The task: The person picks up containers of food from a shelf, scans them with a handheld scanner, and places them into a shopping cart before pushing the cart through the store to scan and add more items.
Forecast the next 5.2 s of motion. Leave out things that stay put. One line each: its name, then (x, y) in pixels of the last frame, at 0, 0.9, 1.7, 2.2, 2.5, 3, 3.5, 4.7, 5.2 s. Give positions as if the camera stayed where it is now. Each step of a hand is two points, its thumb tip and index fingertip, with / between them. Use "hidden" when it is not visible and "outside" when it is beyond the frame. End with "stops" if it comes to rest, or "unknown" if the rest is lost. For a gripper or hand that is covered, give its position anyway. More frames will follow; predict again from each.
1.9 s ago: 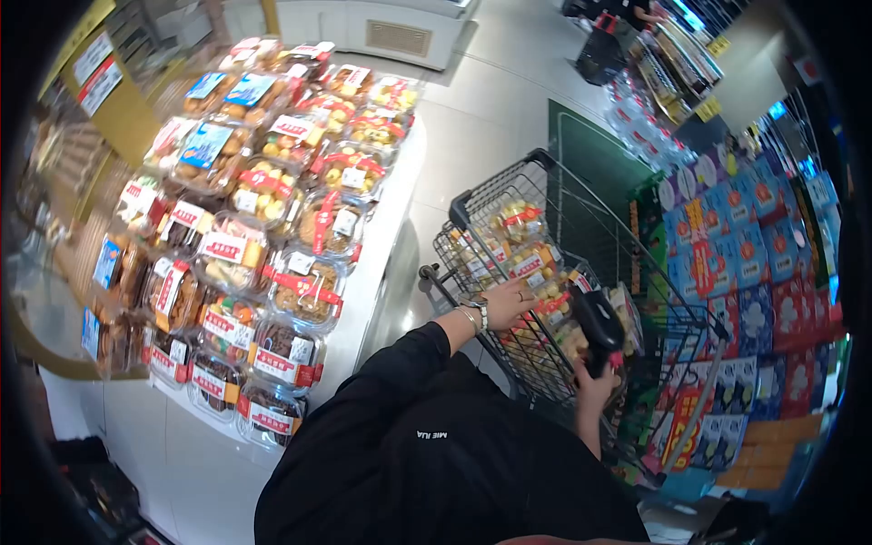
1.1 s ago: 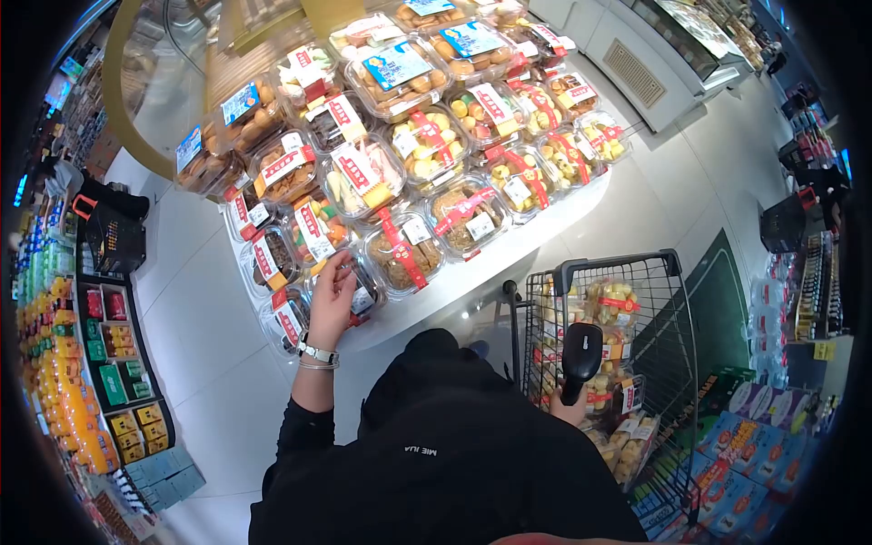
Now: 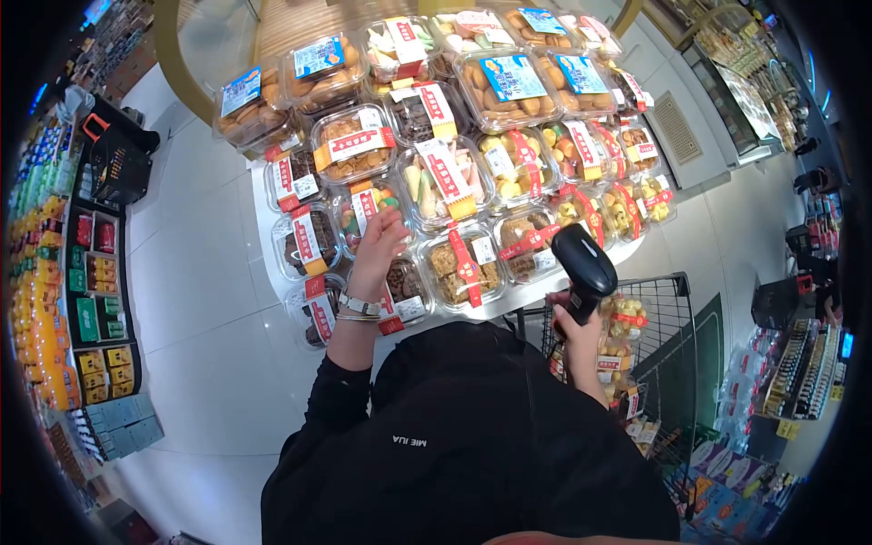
black handheld barcode scanner: (583, 272) (493, 177) (492, 162) (504, 145) (483, 140) (569, 199) (742, 358) (698, 336) (706, 334)
clear box of brown crackers with red label: (354, 144) (354, 146) (352, 171) (425, 171) (416, 175) (480, 218) (720, 321) (677, 318) (690, 304)
left hand: (395, 223)/(392, 208) (325, 179)/(323, 180) (326, 224)/(341, 202) (380, 210)/(383, 191) (373, 178)/(398, 174) (408, 226)/(437, 208) (721, 301)/(712, 301) (680, 307)/(669, 313) (687, 291)/(680, 304)
right hand: (558, 305)/(562, 293) (489, 222)/(497, 212) (481, 207)/(493, 202) (487, 179)/(490, 178) (474, 171)/(471, 175) (560, 250)/(547, 223) (730, 363)/(724, 354) (692, 339)/(686, 336) (701, 337)/(698, 331)

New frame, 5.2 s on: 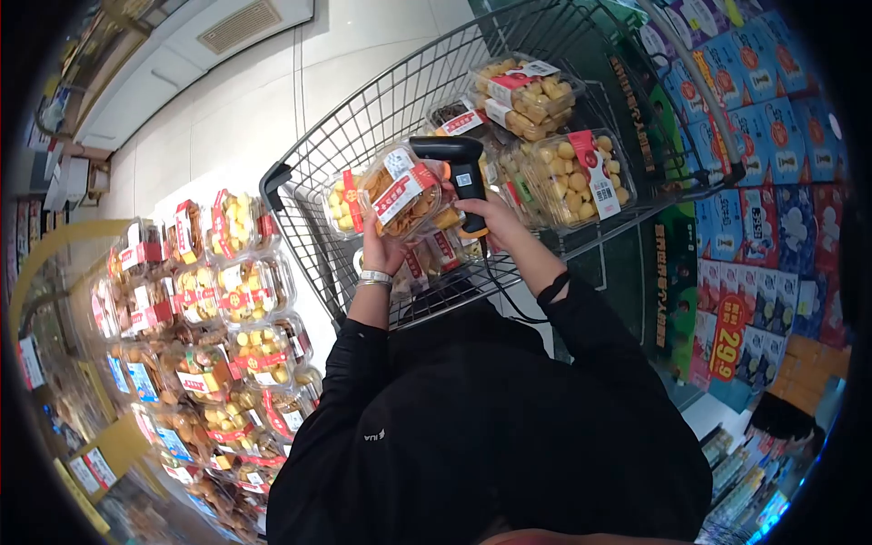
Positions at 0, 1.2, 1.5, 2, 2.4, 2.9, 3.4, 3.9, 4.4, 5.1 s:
black handheld barcode scanner: (462, 169) (508, 157) (495, 155) (628, 185) (776, 156) (754, 169) (749, 192) (730, 153) (659, 44) outside
wire shopping cart: (490, 163) (490, 163) (490, 163) (490, 163) (503, 182) (504, 176) (505, 140) (480, 87) (402, 39) (290, 9)
clear box of brown crackers with red label: (399, 192) (418, 146) (413, 140) (430, 160) stops
left hand: (371, 207)/(402, 198) (385, 148)/(382, 149) (382, 142)/(383, 145) (507, 310)/(493, 276) (556, 308)/(542, 301) (559, 306)/(546, 300) (522, 252)/(509, 245) (458, 157)/(439, 149) (358, 88)/(342, 81) (288, 11)/(273, 25)
right hand: (459, 201)/(450, 188) (496, 181)/(494, 179) (485, 179)/(482, 179) (621, 230)/(604, 203) (767, 190)/(768, 181) (751, 210)/(751, 189) (749, 223)/(744, 214) (729, 182)/(726, 180) (659, 74)/(657, 65) outside

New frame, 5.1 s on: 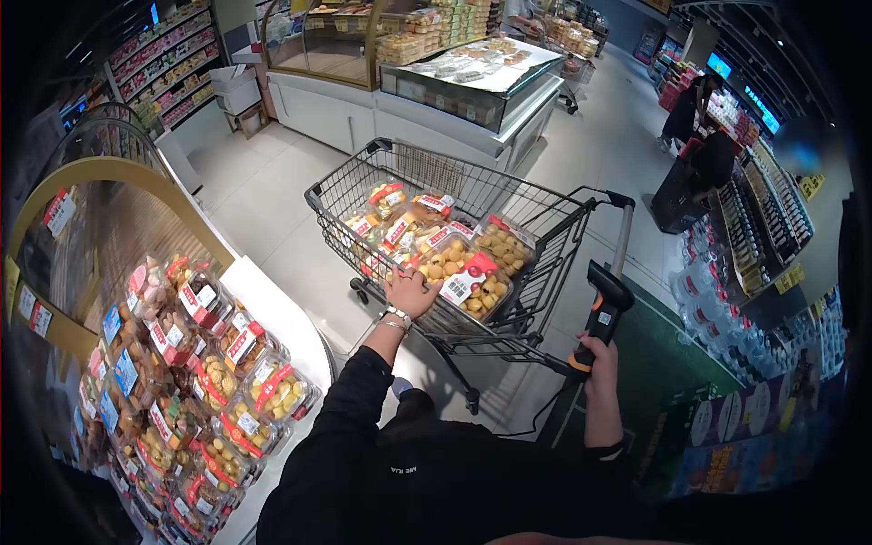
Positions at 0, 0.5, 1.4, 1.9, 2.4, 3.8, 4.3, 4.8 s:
black handheld barcode scanner: (605, 307) (521, 182) (462, 96) (406, 91) (345, 87) (270, 61) (245, 64) (233, 61)
wire shopping cart: (450, 245) (396, 183) (379, 125) (345, 110) (299, 100) (253, 69) (227, 75) (218, 71)
left hand: (440, 288)/(423, 278) (389, 201)/(368, 190) (452, 135)/(442, 156) (384, 131)/(370, 129) (307, 122)/(299, 125) (246, 84)/(241, 89) (221, 83)/(217, 87) (212, 79)/(210, 83)
right hand: (587, 338)/(586, 334) (510, 209)/(505, 209) (482, 112)/(473, 100) (431, 93)/(424, 93) (365, 89)/(358, 86) (282, 60)/(280, 59) (254, 63)/(252, 62) (241, 59)/(240, 59)

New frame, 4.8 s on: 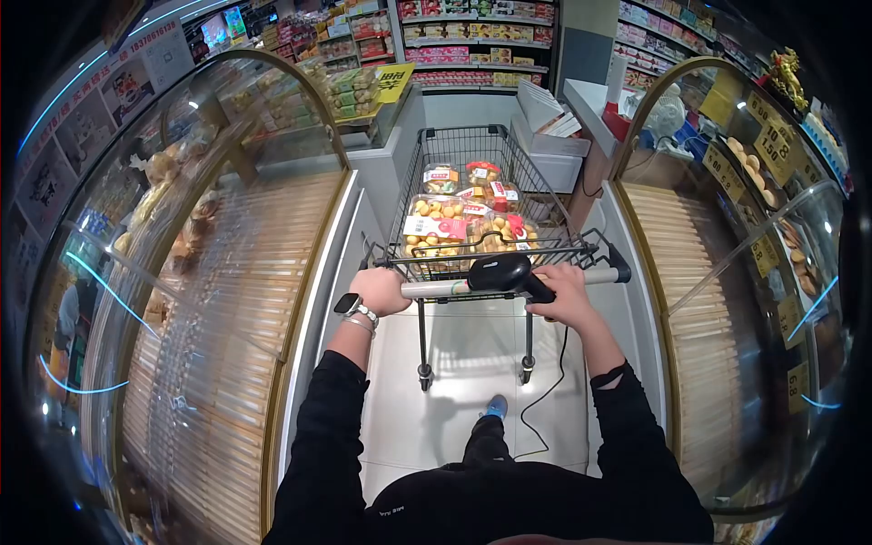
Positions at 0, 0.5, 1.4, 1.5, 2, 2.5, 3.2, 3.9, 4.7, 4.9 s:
black handheld barcode scanner: (508, 277) (501, 178) (477, 97) (476, 93) (471, 75) (469, 69) (421, 20) (365, 27) (311, 39) (312, 40)
wire shopping cart: (470, 211) (472, 171) (465, 125) (465, 122) (464, 108) (463, 103) (455, 100) (474, 108) stops
left hand: (406, 299)/(399, 292) (421, 195)/(414, 194) (419, 110)/(415, 112) (420, 104)/(416, 106) (424, 85)/(420, 86) (425, 78)/(420, 77) (412, 72)/(416, 65) unknown
right hand: (530, 312)/(532, 289) (522, 202)/(521, 187) (486, 109)/(488, 103) (485, 104)/(488, 98) (481, 83)/(483, 79) (478, 74)/(480, 72) (419, 27)/(416, 29) unknown

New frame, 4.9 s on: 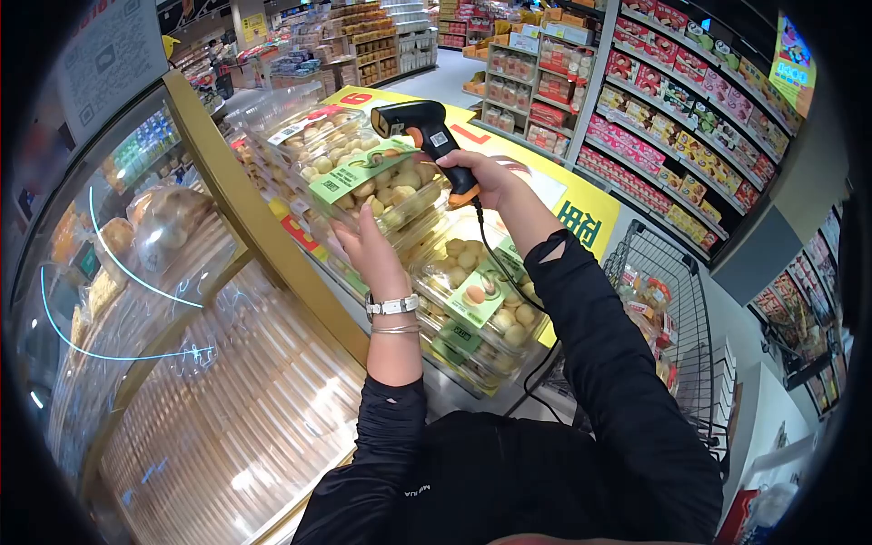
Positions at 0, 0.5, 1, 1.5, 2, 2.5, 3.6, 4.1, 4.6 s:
black handheld barcode scanner: (431, 138) (563, 140) (795, 338) (749, 350) (702, 342) (707, 340) (771, 346) (758, 455) (713, 437)
wire shopping cart: (661, 313) (661, 313) (661, 313) (661, 313) (661, 313) (661, 313) (661, 313) (661, 313) (708, 344)
clear box of round cakes with green label: (368, 172) (446, 143) (758, 296) (725, 335) (682, 321) (682, 324) (696, 369) (722, 367) (722, 367)
clear box of round cakes with green label: (387, 207) (467, 205) (735, 331) (710, 356) (667, 342) (668, 344) (690, 340) stops
left hand: (363, 205)/(335, 198) (429, 220)/(398, 187) (732, 326)/(742, 307) (724, 331)/(721, 332) (669, 333)/(661, 329) (666, 333)/(654, 332) (684, 385)/(683, 355) (677, 413)/(688, 390) (654, 412)/(669, 391)
right hand: (442, 162)/(427, 161) (570, 177)/(535, 151) (792, 342)/(784, 315) (746, 357)/(739, 351) (700, 353)/(691, 349) (706, 352)/(697, 346) (765, 353)/(762, 344) (753, 459)/(754, 443) (716, 456)/(722, 444)

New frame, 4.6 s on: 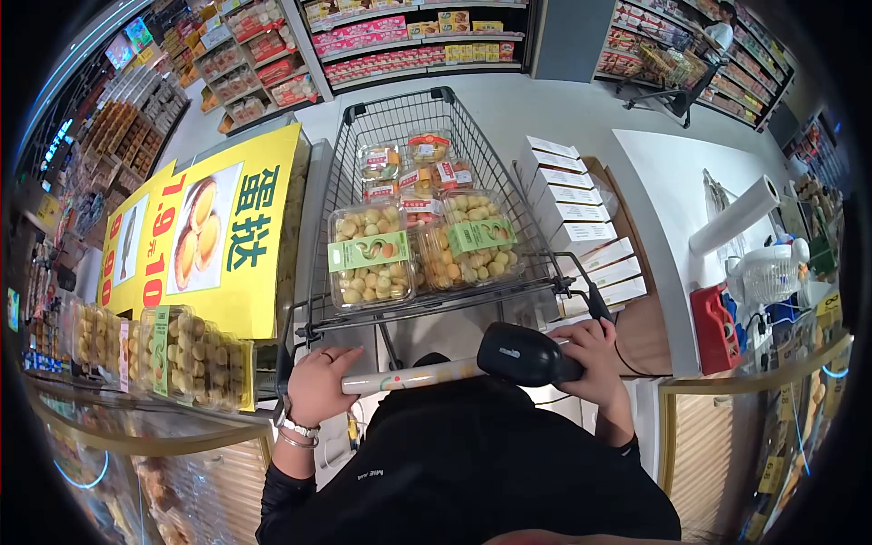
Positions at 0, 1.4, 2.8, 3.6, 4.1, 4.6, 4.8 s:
black handheld barcode scanner: (526, 357) (465, 47) outside outside outside (265, 16) (252, 23)
wire shopping cart: (420, 225) (406, 83) (334, 53) (295, 47) (266, 58) (231, 79) (222, 84)
left hand: (354, 388)/(360, 351) (368, 83)/(365, 83) (357, 11)/(353, 13) (336, 0)/(333, 3) (302, 11)/(299, 13) (258, 29)/(256, 32) (244, 36)/(242, 39)
right hand: (555, 381)/(555, 358) (473, 57)/(477, 53) outside outside outside (274, 14)/(269, 15) (261, 20)/(255, 21)

